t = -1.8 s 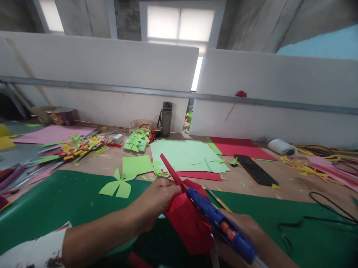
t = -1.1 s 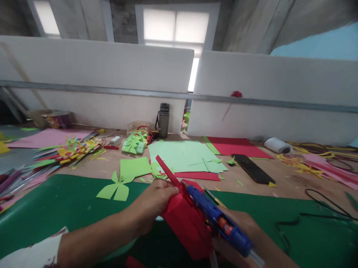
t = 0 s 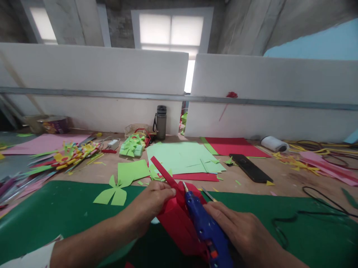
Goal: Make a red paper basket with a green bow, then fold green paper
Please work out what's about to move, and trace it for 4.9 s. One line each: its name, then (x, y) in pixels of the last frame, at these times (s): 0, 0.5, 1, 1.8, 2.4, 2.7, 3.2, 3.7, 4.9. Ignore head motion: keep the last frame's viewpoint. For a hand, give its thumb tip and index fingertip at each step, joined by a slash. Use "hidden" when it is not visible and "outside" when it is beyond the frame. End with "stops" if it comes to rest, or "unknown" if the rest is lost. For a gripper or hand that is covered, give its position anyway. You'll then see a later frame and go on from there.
red paper basket: (180, 219) (178, 207) (180, 209) (174, 196) (183, 244) (183, 262) stops
blue hot glue gun: (207, 229) (248, 172) (239, 199) (268, 225) stops
white pen: (212, 263) (212, 263) (212, 263) (221, 209) hidden hidden hidden (200, 178) (200, 178)
left hand: (179, 192)/(175, 202) (175, 182)/(171, 185) (179, 185)/(174, 190) (174, 177)/(169, 184) (181, 210)/(170, 214) (181, 230)/(180, 235) (187, 218)/(183, 224) (188, 218)/(185, 226) (184, 220)/(182, 230)
right hand: (221, 229)/(203, 207) (268, 180)/(253, 162) (264, 209)/(240, 184) (227, 215)/(215, 209) (187, 187)/(181, 184) (174, 193)/(167, 188) (189, 188)/(187, 196) (196, 211)/(193, 216) (195, 215)/(191, 218)

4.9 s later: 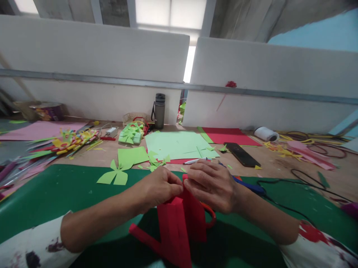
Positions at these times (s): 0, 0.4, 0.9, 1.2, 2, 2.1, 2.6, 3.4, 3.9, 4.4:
red paper basket: (181, 223) (181, 221) (183, 203) (184, 205) (189, 208) (189, 208) (192, 211) stops
left hand: (182, 192)/(180, 200) (183, 193)/(182, 199) (183, 182)/(188, 188) (183, 180)/(186, 185) (186, 183)/(193, 185) (188, 183)/(194, 184) (185, 177)/(188, 179) (182, 180)/(190, 186) (181, 181)/(186, 190) (182, 180)/(189, 188)
right hand: (192, 186)/(188, 190) (191, 187)/(186, 189) (191, 176)/(189, 175) (189, 180)/(184, 176) (190, 178)/(189, 181) (191, 178)/(191, 182) (190, 179)/(191, 185) (190, 181)/(191, 183) (190, 181)/(191, 179) (189, 183)/(186, 183)

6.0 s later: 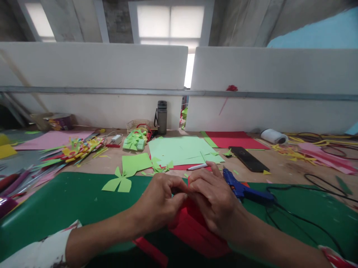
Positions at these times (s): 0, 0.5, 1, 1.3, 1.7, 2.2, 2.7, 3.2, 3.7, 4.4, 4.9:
red paper basket: (193, 226) (194, 224) (195, 225) (196, 226) (196, 220) (183, 211) (173, 194) (178, 194) (163, 203) (177, 185) (175, 195)
left hand: (184, 195)/(194, 201) (183, 196)/(194, 201) (183, 194)/(194, 200) (183, 194)/(193, 201) (188, 201)/(183, 185) (180, 202)/(177, 187) (171, 196)/(168, 183) (159, 188)/(171, 179) (147, 190)/(151, 187) (152, 192)/(156, 180) (176, 208)/(179, 186)
right hand: (196, 188)/(192, 199) (200, 188)/(192, 196) (200, 189)/(192, 198) (199, 188)/(192, 196) (198, 181)/(195, 190) (204, 178)/(197, 169) (193, 205)/(186, 194) (185, 206)/(185, 214) (172, 215)/(164, 218) (189, 201)/(184, 209) (179, 212)/(172, 209)

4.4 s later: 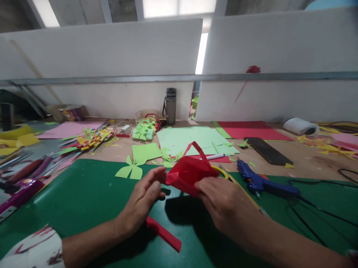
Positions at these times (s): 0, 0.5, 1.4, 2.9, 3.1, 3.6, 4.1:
red paper basket: (190, 175) (189, 185) (189, 194) (187, 192) (185, 190) (186, 193) (184, 193)
left hand: (164, 181)/(168, 169) (190, 198)/(193, 176) (175, 190)/(186, 178) (180, 192)/(189, 181) (170, 182)/(184, 177) (171, 195)/(181, 181) (177, 208)/(186, 182)
right hand: (204, 191)/(198, 200) (193, 202)/(186, 199) (182, 216)/(170, 207) (183, 202)/(183, 211) (184, 198)/(181, 206) (178, 215)/(183, 223) (179, 207)/(181, 226)

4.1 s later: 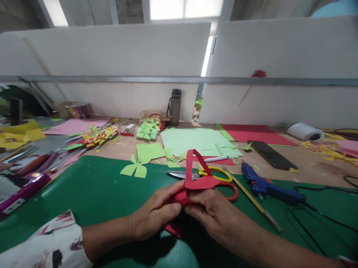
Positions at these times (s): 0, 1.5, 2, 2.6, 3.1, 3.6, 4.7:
red paper basket: (190, 192) (188, 187) (191, 190) (190, 190) (193, 192) (193, 197) (204, 193)
left hand: (184, 207)/(192, 181) (176, 190)/(177, 195) (176, 188)/(176, 193) (178, 187)/(178, 190) (185, 185)/(181, 174) (188, 177)/(175, 152) (195, 180)/(203, 182)
right hand: (185, 206)/(187, 224) (201, 193)/(192, 192) (207, 183)/(199, 186) (197, 183)/(197, 188) (205, 178)/(198, 184) (198, 175)/(197, 183) (204, 174)/(193, 175)

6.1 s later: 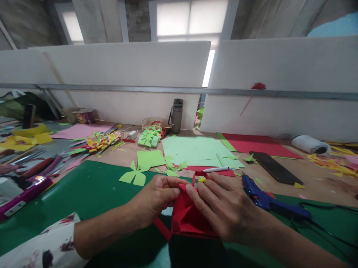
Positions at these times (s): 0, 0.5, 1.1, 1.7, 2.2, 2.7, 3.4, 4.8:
red paper basket: (190, 212) (187, 210) (195, 210) (199, 212) (199, 217) (199, 217) (199, 211) (205, 209)
left hand: (189, 193)/(194, 186) (189, 185)/(190, 188) (186, 188)/(195, 191) (193, 192)/(194, 200) (191, 193)/(195, 203) (189, 195)/(186, 204) (182, 193)/(186, 196) (185, 190)/(187, 199)
right hand: (200, 199)/(187, 187) (191, 206)/(185, 189) (195, 186)/(198, 198) (201, 185)/(202, 202) (202, 187)/(201, 203) (200, 187)/(204, 207) (200, 186)/(202, 202) (225, 194)/(212, 187)

